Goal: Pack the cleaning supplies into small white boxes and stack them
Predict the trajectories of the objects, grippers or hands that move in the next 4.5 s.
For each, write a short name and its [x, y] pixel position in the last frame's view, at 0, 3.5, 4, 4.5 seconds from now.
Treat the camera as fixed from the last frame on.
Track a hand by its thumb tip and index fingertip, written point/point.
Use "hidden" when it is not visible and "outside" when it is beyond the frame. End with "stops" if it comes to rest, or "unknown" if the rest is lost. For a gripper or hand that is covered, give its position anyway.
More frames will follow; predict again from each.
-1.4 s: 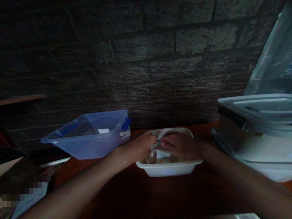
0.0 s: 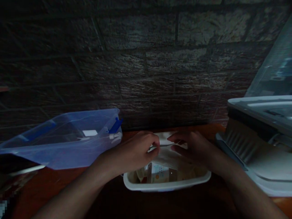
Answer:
white trigger spray nozzle with tube: [115, 136] [110, 132] [107, 130] [104, 128]
white cloth: [168, 156] [161, 154] stops
left hand: [158, 149]/[160, 150] [94, 130]/[95, 127] unknown
right hand: [173, 147]/[168, 143] [97, 130]/[100, 127] unknown

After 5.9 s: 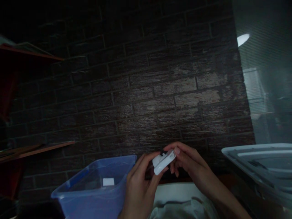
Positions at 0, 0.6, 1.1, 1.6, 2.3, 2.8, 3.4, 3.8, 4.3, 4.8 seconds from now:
white trigger spray nozzle with tube: [164, 161] [162, 163] [162, 164] [162, 166] [157, 157] [156, 157] [157, 159] [156, 159] [156, 158] [158, 154]
left hand: [164, 168]/[162, 158] [160, 171]/[160, 159] [161, 170]/[160, 159] [160, 170]/[162, 159] [155, 165]/[152, 155] [158, 166]/[152, 160] [159, 166]/[151, 162] [159, 165]/[152, 161] [157, 164]/[153, 157] [164, 170]/[156, 159]
right hand: [176, 150]/[166, 152] [172, 149]/[162, 153] [171, 149]/[162, 154] [171, 150]/[162, 155] [169, 160]/[167, 154] [165, 165]/[164, 163] [166, 169]/[165, 167] [165, 169]/[164, 167] [166, 169]/[159, 163] [166, 162]/[165, 150]

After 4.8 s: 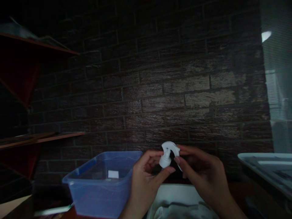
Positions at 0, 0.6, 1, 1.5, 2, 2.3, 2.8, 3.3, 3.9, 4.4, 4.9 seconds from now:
white trigger spray nozzle with tube: [169, 151] [171, 152] [169, 151] [169, 154] [172, 158] [174, 160] [173, 155] [173, 155] [175, 155] [173, 160] [171, 160]
left hand: [175, 168]/[165, 156] [174, 170]/[168, 158] [171, 166]/[167, 153] [165, 162]/[164, 150] [161, 164]/[168, 156] [159, 165]/[170, 160] [162, 164]/[169, 154] [161, 165]/[167, 153] [166, 166]/[167, 151] [169, 168]/[172, 158] [161, 164]/[164, 155]
right hand: [178, 160]/[176, 148] [178, 157]/[176, 145] [178, 157]/[177, 145] [178, 159]/[175, 147] [178, 160]/[171, 151] [178, 161]/[171, 151] [177, 159]/[171, 148] [175, 160]/[170, 155] [175, 162]/[172, 156] [178, 162]/[171, 153] [177, 164]/[172, 150]

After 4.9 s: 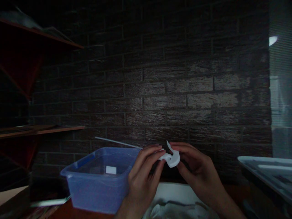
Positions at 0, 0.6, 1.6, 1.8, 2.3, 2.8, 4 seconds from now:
white trigger spray nozzle with tube: [172, 158] [173, 147] [181, 147] [182, 149] [192, 136] [204, 134] [204, 138]
left hand: [161, 162]/[165, 153] [167, 160]/[168, 148] [168, 161]/[173, 154] [167, 161]/[172, 160] [170, 162]/[177, 156] [178, 178]/[185, 181] [183, 184]/[185, 183]
right hand: [177, 163]/[173, 149] [176, 156]/[171, 158] [178, 149]/[175, 156] [173, 157]/[172, 148] [187, 144]/[188, 140] [200, 137]/[204, 137] unknown

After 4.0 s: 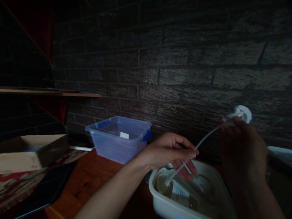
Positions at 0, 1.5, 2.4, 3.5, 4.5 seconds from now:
white trigger spray nozzle with tube: [240, 114] [246, 116] [248, 121] [235, 120] [221, 154]
left hand: [201, 156]/[200, 156] [188, 139]/[185, 146] [180, 135]/[185, 134] [186, 138]/[186, 141] [176, 149]/[180, 153]

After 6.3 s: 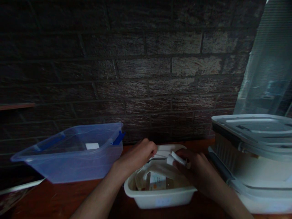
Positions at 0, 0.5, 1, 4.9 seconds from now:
white trigger spray nozzle with tube: [176, 159] [173, 168] [178, 170] hidden
left hand: [152, 154]/[156, 158] [155, 158]/[160, 162] [157, 150]/[159, 158] outside
right hand: [177, 163]/[173, 161] [179, 170]/[178, 174] [178, 163]/[179, 163] unknown

